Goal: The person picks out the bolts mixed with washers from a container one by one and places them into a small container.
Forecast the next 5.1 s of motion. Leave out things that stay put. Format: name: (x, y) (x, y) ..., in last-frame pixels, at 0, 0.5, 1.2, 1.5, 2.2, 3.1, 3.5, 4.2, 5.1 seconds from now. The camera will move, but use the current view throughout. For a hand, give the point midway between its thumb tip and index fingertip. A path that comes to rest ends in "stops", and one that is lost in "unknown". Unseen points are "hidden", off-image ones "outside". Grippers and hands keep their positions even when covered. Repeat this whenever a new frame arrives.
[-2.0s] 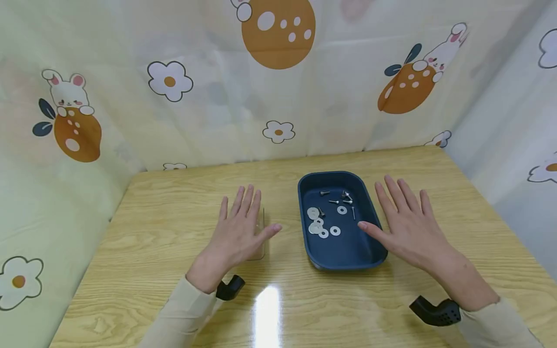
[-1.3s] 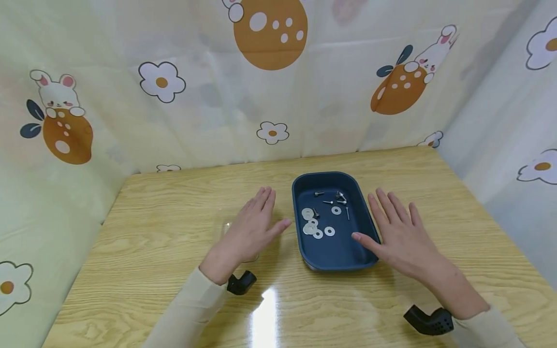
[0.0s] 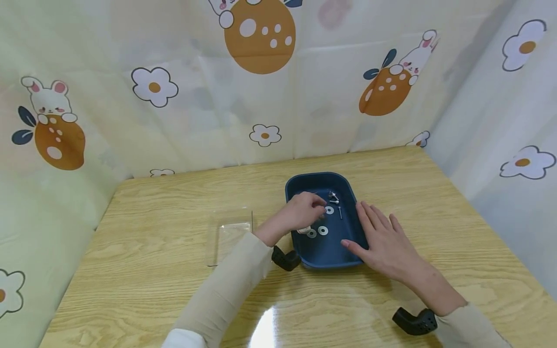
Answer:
slim silver bolt: (339, 212) (339, 212) (348, 211) (349, 213) (345, 211) (317, 205) (295, 206) (253, 210) (228, 218)
left hand: (333, 205) (341, 205) (353, 207) (357, 208) (352, 205) (331, 198) (309, 198) (266, 200) (243, 210)

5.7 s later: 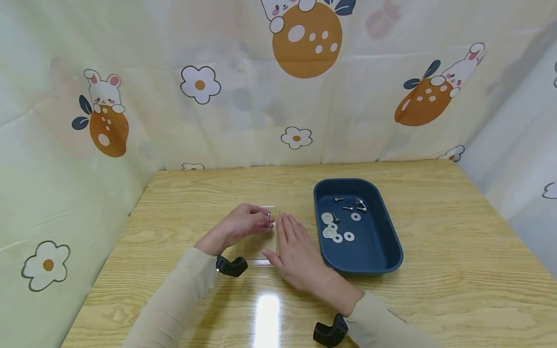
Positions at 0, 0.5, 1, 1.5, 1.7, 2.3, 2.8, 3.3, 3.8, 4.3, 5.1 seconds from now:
slim silver bolt: (269, 219) (275, 227) stops
left hand: (279, 215) (282, 219) (279, 212) (287, 201) (293, 199) (315, 194) (337, 198) (350, 211) (352, 210) (360, 212) (371, 212)
right hand: (281, 232) (282, 233) (282, 233) (293, 228) (302, 227) (341, 226) (380, 225) (392, 227) stops

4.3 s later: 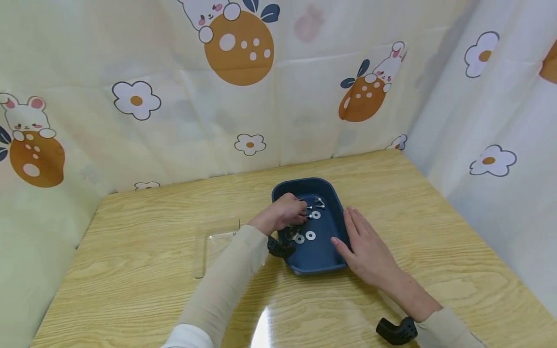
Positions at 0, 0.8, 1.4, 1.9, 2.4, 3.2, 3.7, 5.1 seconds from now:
dark metal bolt: hidden hidden (328, 214) (330, 215) (332, 215) (336, 217) (324, 214) (270, 220)
left hand: (315, 210) (327, 208) (334, 211) (335, 209) (338, 211) (344, 214) (334, 207) (283, 208)

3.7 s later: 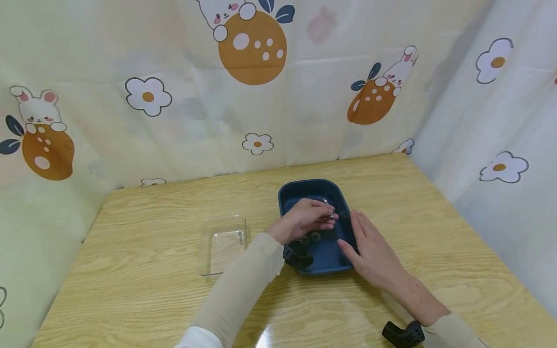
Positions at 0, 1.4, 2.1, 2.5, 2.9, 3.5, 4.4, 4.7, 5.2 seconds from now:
dark metal bolt: (332, 216) (278, 219) (256, 220) (242, 224) (231, 231) (227, 239) (241, 248) stops
left hand: (342, 209) (291, 208) (268, 212) (255, 214) (246, 220) (242, 230) (250, 240) (247, 234) (252, 216)
right hand: (352, 225) (318, 224) (295, 229) (279, 232) unknown

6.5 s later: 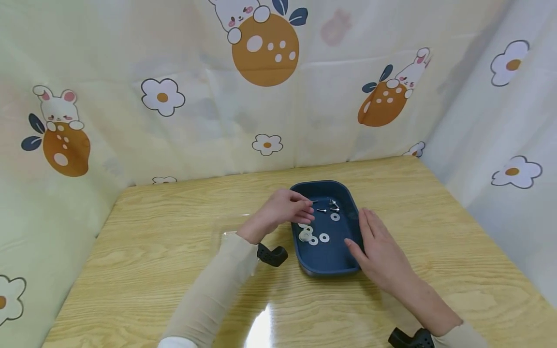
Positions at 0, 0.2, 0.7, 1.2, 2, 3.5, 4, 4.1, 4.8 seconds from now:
shiny silver bolt: (335, 209) (335, 209) (335, 209) (335, 209) hidden (339, 214) (321, 211) (316, 211) (276, 211)
left hand: (321, 204) (329, 204) (339, 202) (342, 203) (351, 209) (347, 208) (330, 205) (324, 204) (287, 204)
right hand: (360, 224) (366, 223) (369, 226) (363, 227) (365, 227) (364, 226) (349, 222) (344, 222) (304, 229)

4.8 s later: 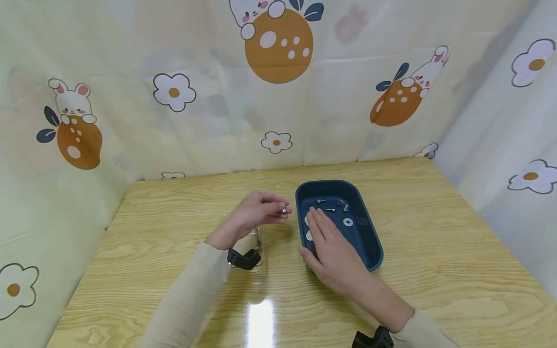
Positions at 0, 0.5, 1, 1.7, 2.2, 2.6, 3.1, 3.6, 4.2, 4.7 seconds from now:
shiny silver bolt: (285, 210) (260, 214) (245, 224) (254, 236) (256, 238) (255, 243) (255, 243) (255, 243) (255, 243) hidden
left hand: (296, 203) (271, 208) (257, 217) (266, 229) (267, 230) (267, 223) (271, 210) (286, 207) (313, 205) (336, 201)
right hand: (313, 228) (288, 230) (270, 234) (264, 239) (265, 239) unknown

